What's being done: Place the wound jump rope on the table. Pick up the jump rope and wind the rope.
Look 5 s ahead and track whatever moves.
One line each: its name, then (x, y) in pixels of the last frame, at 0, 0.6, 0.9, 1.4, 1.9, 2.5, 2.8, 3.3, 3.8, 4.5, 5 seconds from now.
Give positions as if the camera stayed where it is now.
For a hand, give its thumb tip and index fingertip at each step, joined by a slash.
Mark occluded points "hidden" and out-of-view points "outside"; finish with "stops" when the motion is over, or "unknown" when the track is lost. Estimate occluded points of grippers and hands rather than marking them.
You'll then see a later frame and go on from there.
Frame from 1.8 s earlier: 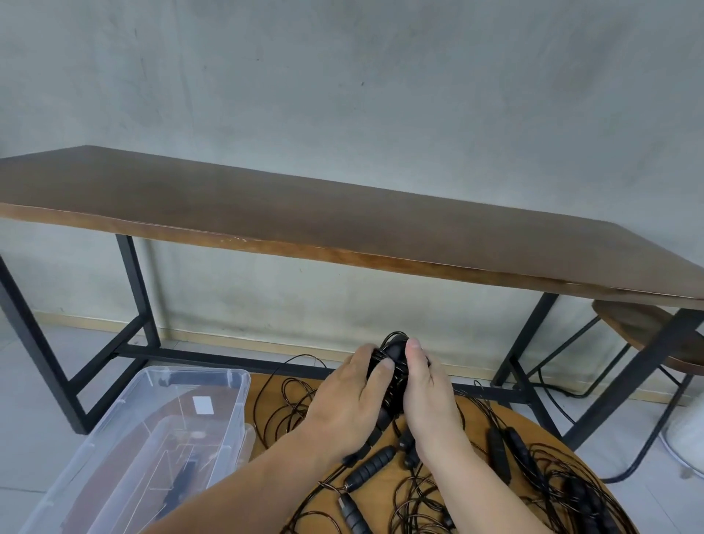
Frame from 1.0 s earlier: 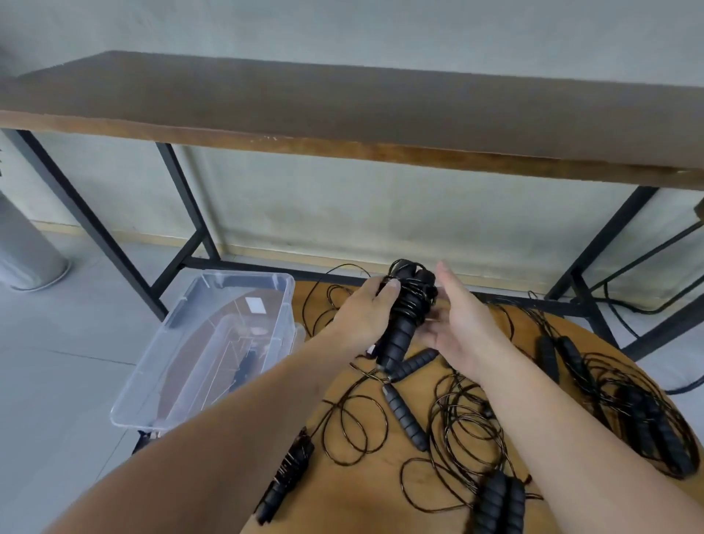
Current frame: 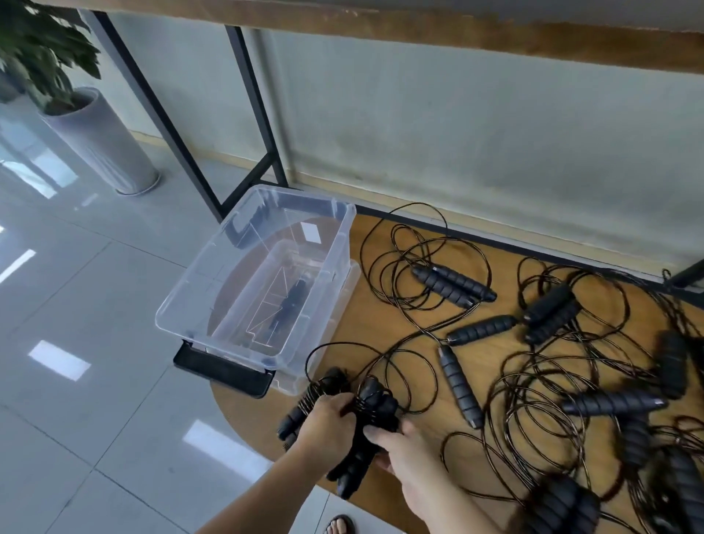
black jump rope with foam handles: (453, 358) (453, 358) (453, 358) (453, 358) (453, 358) (450, 352) (475, 318) (541, 251) (544, 249) (480, 264) (552, 255)
left hand: (352, 411)/(358, 404) (339, 419)/(345, 394) (342, 423)/(347, 392) (367, 417)/(369, 390) (447, 392)/(445, 396) (462, 347)/(443, 356) (466, 298)/(459, 305) (509, 200)/(539, 240) (596, 238)/(546, 227) (488, 196)/(507, 213) (625, 280)/(552, 157)
right hand: (363, 432)/(374, 421) (353, 436)/(363, 424) (353, 431)/(378, 421) (382, 416)/(403, 408) (488, 361)/(487, 346) (470, 331)/(467, 320) (478, 303)/(492, 312) (563, 231)/(576, 249) (593, 191)/(539, 242) (508, 243)/(532, 226) (597, 187)/(533, 208)

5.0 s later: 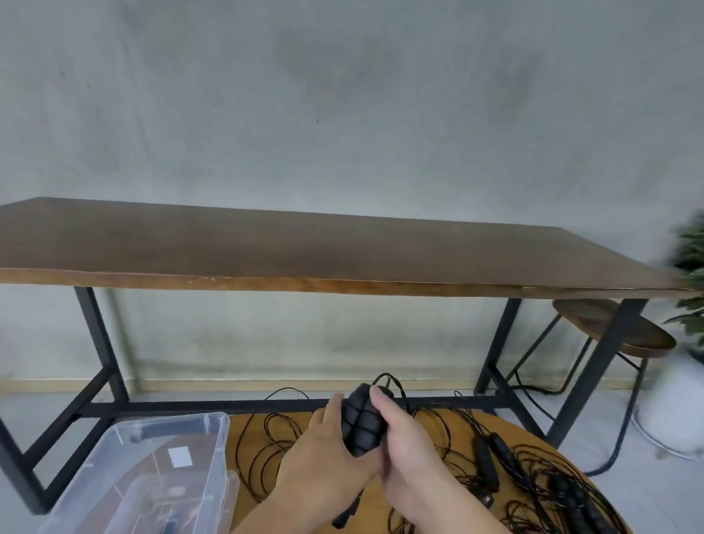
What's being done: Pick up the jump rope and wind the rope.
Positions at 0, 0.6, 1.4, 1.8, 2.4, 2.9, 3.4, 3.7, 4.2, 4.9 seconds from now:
black jump rope with foam handles: (361, 432) (366, 331) (425, 153) (450, 70) (428, 90) (380, 208) (383, 251) (376, 262) (370, 295) (344, 342)
left hand: (389, 437)/(346, 376) (377, 363)/(382, 328) (454, 174)/(433, 163) (469, 99)/(454, 49) (472, 80)/(421, 121) (417, 207)/(376, 223) (415, 270)/(374, 248) (405, 280)/(366, 260) (393, 316)/(379, 299) (365, 370)/(349, 350)
right hand: (366, 391)/(346, 405) (393, 298)/(380, 304) (433, 105)/(421, 111) (460, 9)/(445, 18) (499, 37)/(461, 62) (420, 153)/(418, 160) (404, 210)/(406, 210) (392, 230)/(397, 228) (424, 242)/(397, 261) (368, 389)/(372, 416)

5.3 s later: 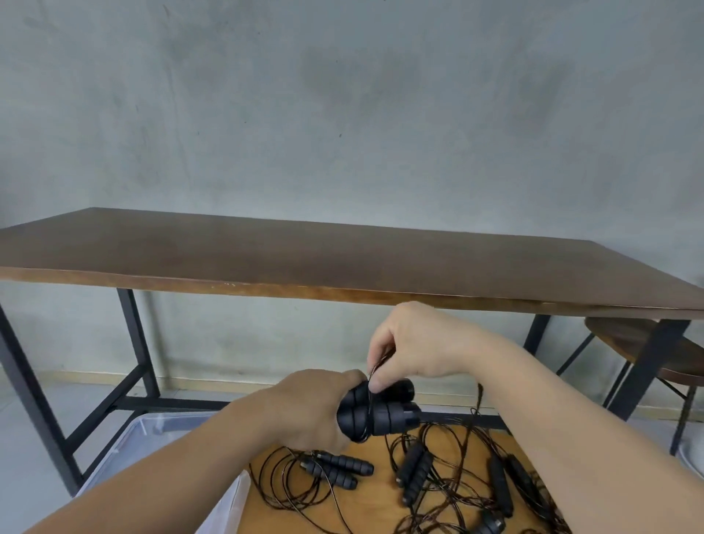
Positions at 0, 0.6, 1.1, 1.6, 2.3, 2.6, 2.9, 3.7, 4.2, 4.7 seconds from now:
black jump rope with foam handles: (363, 412) (334, 374) (323, 399) (341, 428) (343, 397) (327, 368) (321, 359) (349, 405) (348, 368) (317, 342)
left hand: (350, 439)/(364, 394) (340, 409)/(335, 374) (311, 406)/(313, 375) (334, 447)/(341, 411) (342, 430)/(344, 399) (327, 392)/(316, 342) (307, 364)/(310, 333) (338, 409)/(346, 372) (349, 398)/(349, 308) (306, 353)/(310, 324)
right hand: (363, 384)/(366, 379) (341, 393)/(338, 419) (333, 418)/(343, 443) (325, 388)/(332, 383) (346, 379)/(340, 386) (327, 399)/(320, 428) (325, 408)/(337, 441) (329, 384)/(344, 369) (331, 360)/(327, 366) (323, 382)/(318, 408)

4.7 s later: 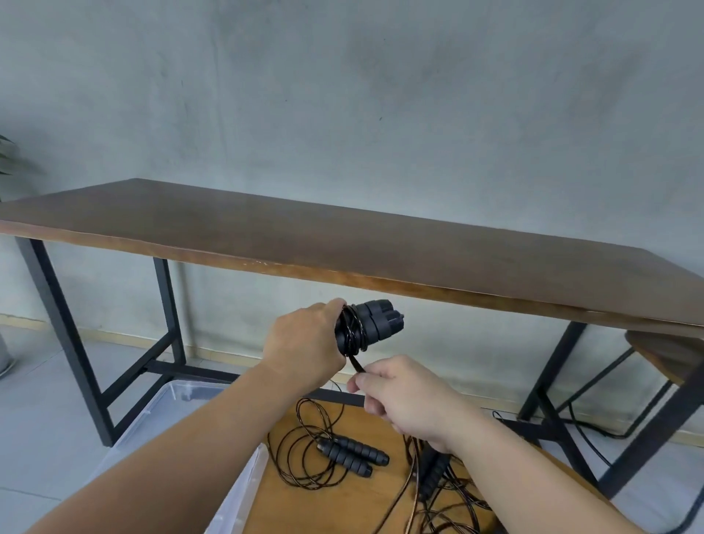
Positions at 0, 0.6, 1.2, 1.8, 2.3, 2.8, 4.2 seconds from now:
black jump rope with foam handles: (353, 328) (368, 366) (381, 381) (384, 390) (367, 379) (365, 408) (361, 378)
left hand: (340, 338)/(346, 309) (358, 360)/(377, 332) (370, 416)/(384, 388) (377, 428)/(403, 383) (364, 400)/(380, 349) (356, 398)/(384, 359) (387, 401)/(373, 373)
right hand: (358, 369)/(351, 395) (381, 349)/(384, 363) (393, 347)/(389, 348) (404, 372)/(393, 376) (383, 398)/(375, 428) (383, 411)/(392, 427) (382, 397)/(385, 428)

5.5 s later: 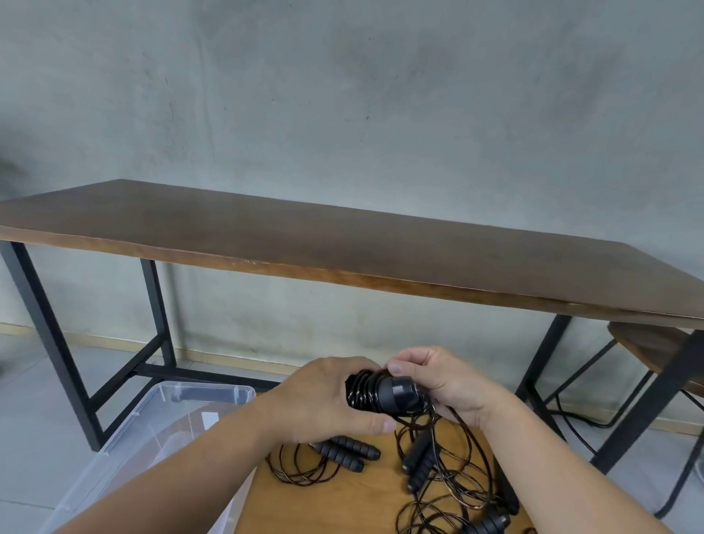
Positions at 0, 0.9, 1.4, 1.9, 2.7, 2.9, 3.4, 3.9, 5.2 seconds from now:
black jump rope with foam handles: (370, 392) (360, 360) (357, 375) (379, 415) (377, 392) (379, 394) (376, 398) (375, 389) (374, 383)
left hand: (398, 422)/(392, 385) (373, 375)/(376, 338) (375, 389)/(377, 342) (402, 430)/(392, 388) (403, 410)/(398, 371) (406, 412)/(403, 374) (404, 416)/(395, 376) (400, 402)/(392, 371) (400, 395)/(390, 364)
right hand: (381, 370)/(380, 374) (373, 392)/(366, 411) (374, 418)/(375, 440) (384, 381)/(386, 381) (408, 353)/(398, 363) (415, 362)/(402, 353) (421, 390)/(411, 373) (423, 391)/(412, 364) (415, 372)/(396, 362)

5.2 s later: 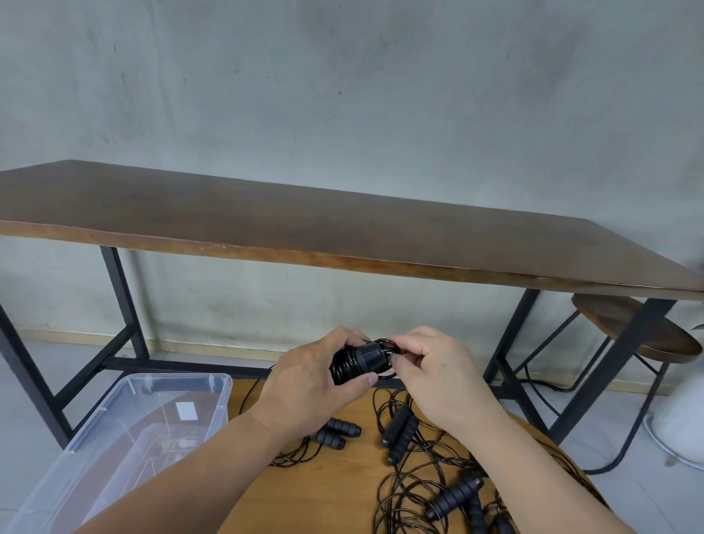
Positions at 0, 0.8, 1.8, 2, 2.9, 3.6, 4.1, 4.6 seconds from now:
black jump rope with foam handles: (350, 363) (344, 365) (349, 369) (347, 372) (335, 359) (349, 365) (333, 366) (349, 353)
left hand: (377, 373)/(366, 343) (369, 376)/(359, 353) (374, 378)/(365, 351) (374, 381)/(363, 354) (363, 374)/(354, 351) (370, 360)/(353, 321) (356, 359)/(343, 344) (364, 350)/(352, 323)
right hand: (391, 350)/(372, 342) (380, 367)/(369, 357) (386, 358)/(377, 341) (386, 360)/(374, 360) (372, 360)/(377, 370) (383, 357)/(378, 374) (359, 359)/(358, 372) (371, 331)/(370, 343)

